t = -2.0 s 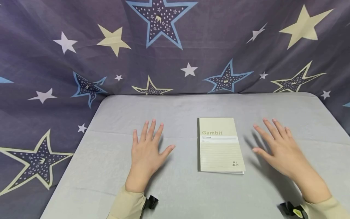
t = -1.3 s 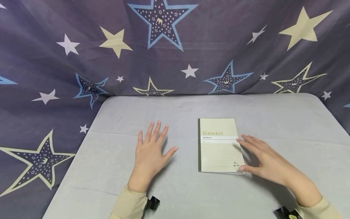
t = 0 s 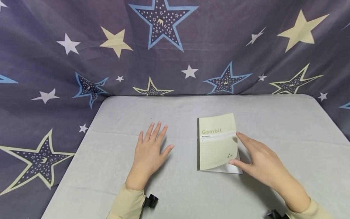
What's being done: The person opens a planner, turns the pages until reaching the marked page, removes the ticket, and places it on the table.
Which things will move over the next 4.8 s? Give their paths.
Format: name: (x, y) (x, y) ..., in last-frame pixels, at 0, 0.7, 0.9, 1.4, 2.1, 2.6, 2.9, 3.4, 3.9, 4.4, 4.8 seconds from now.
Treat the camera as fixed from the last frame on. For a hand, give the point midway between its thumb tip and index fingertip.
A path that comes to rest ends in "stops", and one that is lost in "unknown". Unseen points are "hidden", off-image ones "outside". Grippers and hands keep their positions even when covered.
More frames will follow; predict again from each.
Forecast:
pale green Gambit notebook: (218, 144) (212, 141) (203, 139) (198, 142) stops
right hand: (229, 146) (190, 151) (186, 161) (189, 168) (227, 157) (228, 161) (226, 159) (225, 148) (204, 146) (188, 163) (187, 170)

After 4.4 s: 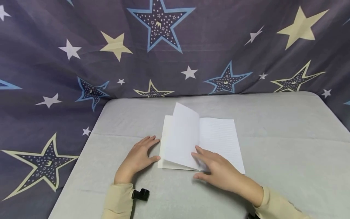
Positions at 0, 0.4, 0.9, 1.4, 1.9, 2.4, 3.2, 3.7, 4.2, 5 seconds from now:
left hand: (156, 148) (154, 138) (168, 152) (167, 152) unknown
right hand: (189, 164) (189, 171) (194, 176) (224, 164) (228, 163) (226, 157) (223, 145) (201, 145) (178, 153) (207, 152)

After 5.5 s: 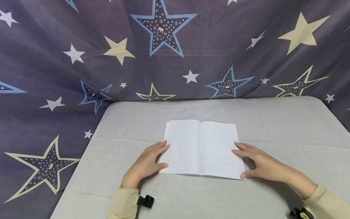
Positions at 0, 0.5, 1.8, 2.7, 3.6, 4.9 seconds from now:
right hand: (231, 163) (229, 161) (192, 163) (201, 171) (230, 163) (192, 166)

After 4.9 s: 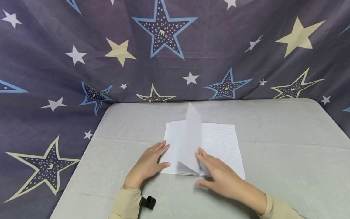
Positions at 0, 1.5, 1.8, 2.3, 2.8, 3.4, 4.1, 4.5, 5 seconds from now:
right hand: (192, 166) (229, 164) (231, 164) (226, 159) (216, 151) (192, 175) (194, 180) (217, 169) (231, 165)

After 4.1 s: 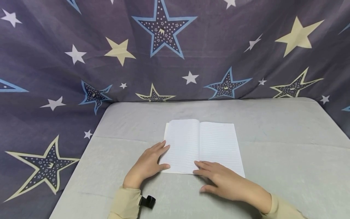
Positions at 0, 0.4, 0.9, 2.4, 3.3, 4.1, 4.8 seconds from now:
right hand: (194, 180) (217, 168) (231, 164) (209, 151) (176, 167) (221, 163) (230, 165)

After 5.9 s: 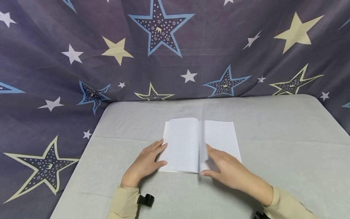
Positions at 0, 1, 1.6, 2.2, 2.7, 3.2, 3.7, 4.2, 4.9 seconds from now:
right hand: (198, 158) (196, 174) (228, 161) (228, 158) (226, 143) (198, 158) (190, 177) (194, 179) (229, 163)

